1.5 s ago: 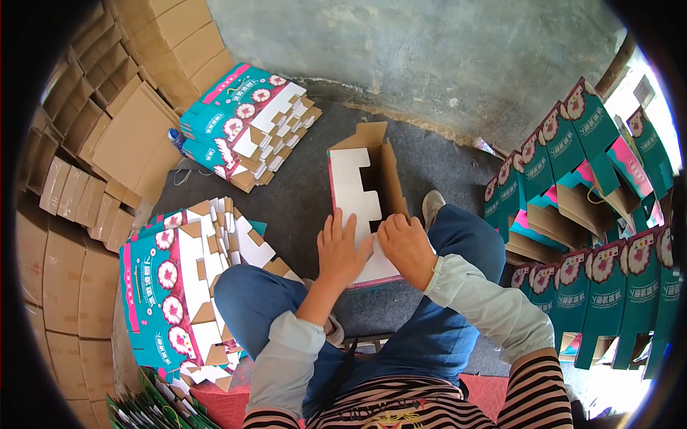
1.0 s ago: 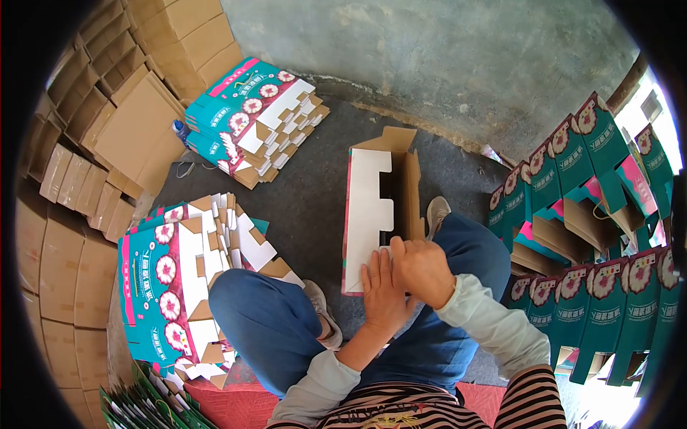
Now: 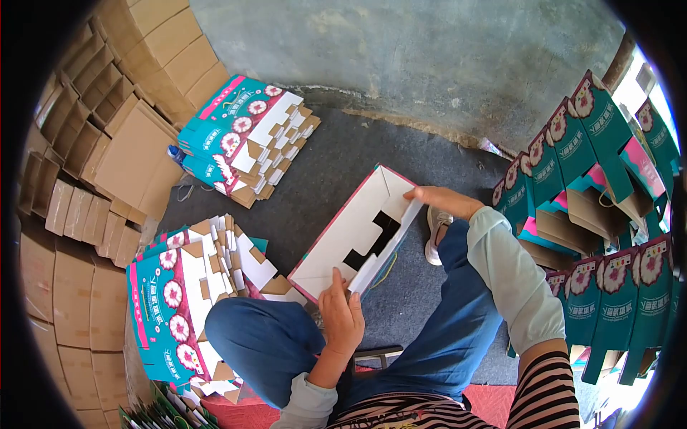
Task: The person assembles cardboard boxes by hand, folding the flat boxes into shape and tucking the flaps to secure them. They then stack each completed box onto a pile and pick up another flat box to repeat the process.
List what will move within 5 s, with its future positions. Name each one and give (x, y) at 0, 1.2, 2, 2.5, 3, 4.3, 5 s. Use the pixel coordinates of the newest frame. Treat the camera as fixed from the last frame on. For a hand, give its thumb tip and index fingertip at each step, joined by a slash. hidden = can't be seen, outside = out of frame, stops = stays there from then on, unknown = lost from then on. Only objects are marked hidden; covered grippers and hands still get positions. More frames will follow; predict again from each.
teal and pink cardboard gift box: (356, 236) (356, 237) (334, 184) (364, 244) (375, 254) (377, 249) (373, 255)
left hand: (355, 294)/(335, 272) (333, 290)/(303, 271) (257, 272)/(258, 254) (290, 284)/(298, 277) (333, 271)/(328, 264) (323, 274)/(323, 270) (321, 272)/(322, 270)
right hand: (415, 191)/(406, 196) (397, 217)/(396, 196) (443, 158)/(425, 174) (428, 205)/(422, 211) (413, 233)/(417, 222) (428, 183)/(429, 198) (419, 235)/(408, 206)

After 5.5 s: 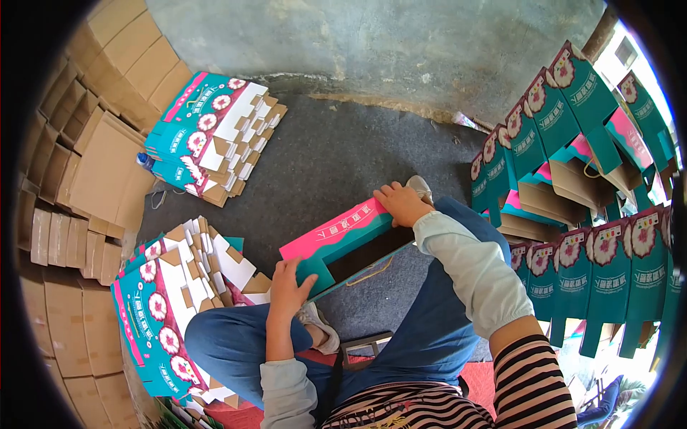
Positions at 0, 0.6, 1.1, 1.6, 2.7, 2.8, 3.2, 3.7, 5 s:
teal and pink cardboard gift box: (349, 247) (316, 276) (340, 247) (350, 240) (484, 185) (487, 180) (521, 246) (501, 279) (500, 258)
left hand: (314, 277)/(300, 259) (314, 280)/(297, 256) (294, 266)/(282, 267) (307, 266)/(299, 269) (302, 205)/(285, 183) (324, 188)/(302, 168) (441, 243)/(423, 220) (435, 294)/(421, 265) (463, 284)/(439, 281)
right hand: (394, 222)/(382, 199) (401, 256)/(401, 234) (390, 232)/(401, 187) (385, 225)/(401, 204) (484, 174)/(518, 127) (494, 174)/(524, 135) (518, 269)/(541, 254) (509, 310)/(530, 294) (441, 291)/(456, 266)

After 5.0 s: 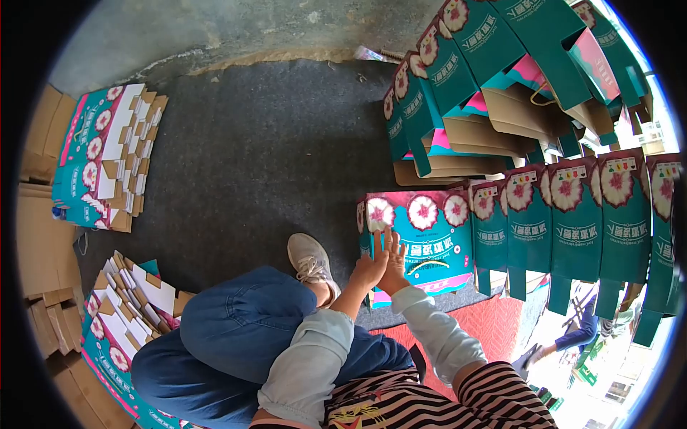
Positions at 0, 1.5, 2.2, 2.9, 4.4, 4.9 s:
teal and pink cardboard gift box: (419, 242) (444, 232) (462, 230) (450, 220) stops
stack of assembled teal boxes: (483, 91) (483, 91) (483, 91) (483, 91) hidden (497, 106)
left hand: (391, 251)/(365, 248) (400, 264)/(377, 254) (406, 262)/(384, 248) (365, 273)/(358, 232) unknown
right hand: (367, 263)/(379, 231) (409, 241)/(431, 222) (436, 237)/(456, 216) (354, 173)/(354, 168) unknown

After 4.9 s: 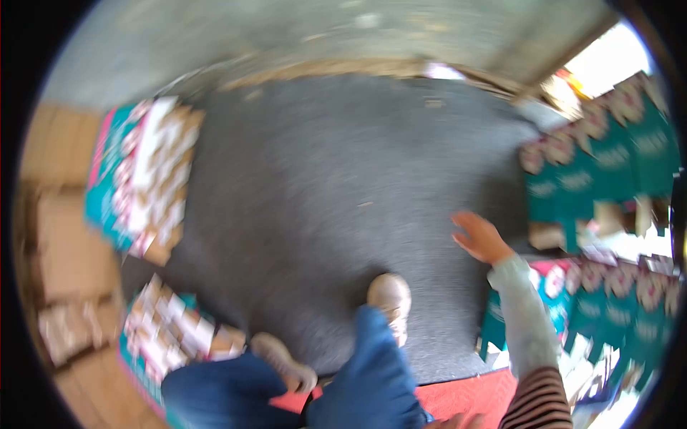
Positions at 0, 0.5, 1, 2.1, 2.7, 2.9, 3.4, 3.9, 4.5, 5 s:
teal and pink cardboard gift box: (150, 349) (150, 349) (178, 364) (127, 355) (219, 276) (287, 315) (315, 309) (293, 285) (273, 244) (282, 261)
left hand: outside outside (222, 425)/(224, 428) unknown
right hand: (456, 237)/(456, 220) (371, 352)/(361, 338) outside unknown

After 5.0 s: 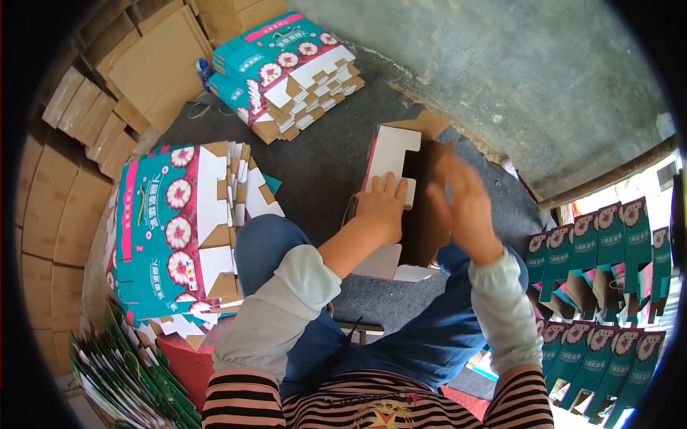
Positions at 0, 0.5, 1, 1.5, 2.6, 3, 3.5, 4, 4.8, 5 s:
teal and pink cardboard gift box: (399, 198) (416, 204) (412, 203) (418, 208) (408, 199) (404, 200) (409, 202) (400, 201) (401, 222) (403, 210)
left hand: (388, 225)/(399, 180) (396, 228)/(399, 195) (400, 258)/(388, 225) (430, 284)/(417, 257) (392, 234)/(385, 205) (394, 243)/(388, 216) (398, 246)/(393, 221) (314, 190)/(335, 206) (295, 219)/(301, 212) (307, 225)/(317, 213)
right hand: (430, 189)/(439, 172) (427, 287)/(424, 272) (423, 175)/(442, 153) (433, 163)/(429, 157) (446, 212)/(446, 176) (435, 225)/(424, 198) (434, 221)/(432, 201) (466, 156)/(453, 173) (487, 176)/(465, 170) (475, 179)/(456, 178)

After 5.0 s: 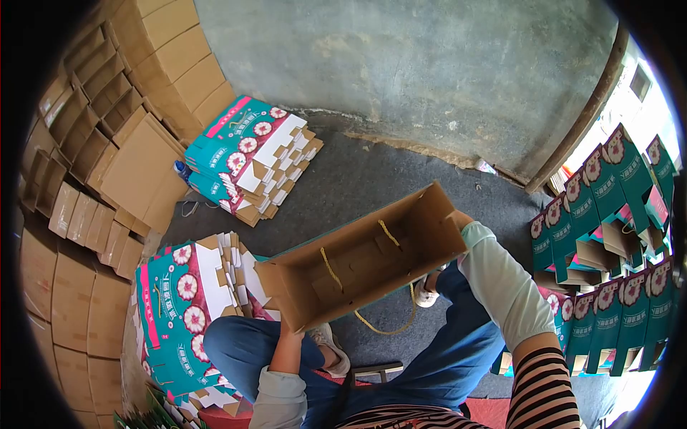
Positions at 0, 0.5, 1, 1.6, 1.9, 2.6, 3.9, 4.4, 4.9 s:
teal and pink cardboard gift box: (363, 257) (363, 266) (362, 267) (361, 266) (365, 268) (367, 267) (370, 270) (366, 272) (373, 275)
left hand: (286, 293)/(295, 280) (293, 276)/(293, 267) (302, 263)/(293, 270) (318, 276)/(309, 277) (331, 287)/(324, 278) (324, 292)/(324, 289) (338, 308)/(315, 276) (337, 303)/(315, 276) (331, 289)/(320, 295)
right hand: (418, 206)/(407, 209) (402, 237)/(407, 225) (398, 241)/(401, 227) (397, 240)/(399, 226) (405, 245)/(405, 234) (410, 204)/(417, 214) (415, 227)/(426, 218) (416, 279)/(413, 255) (408, 260)/(420, 231)

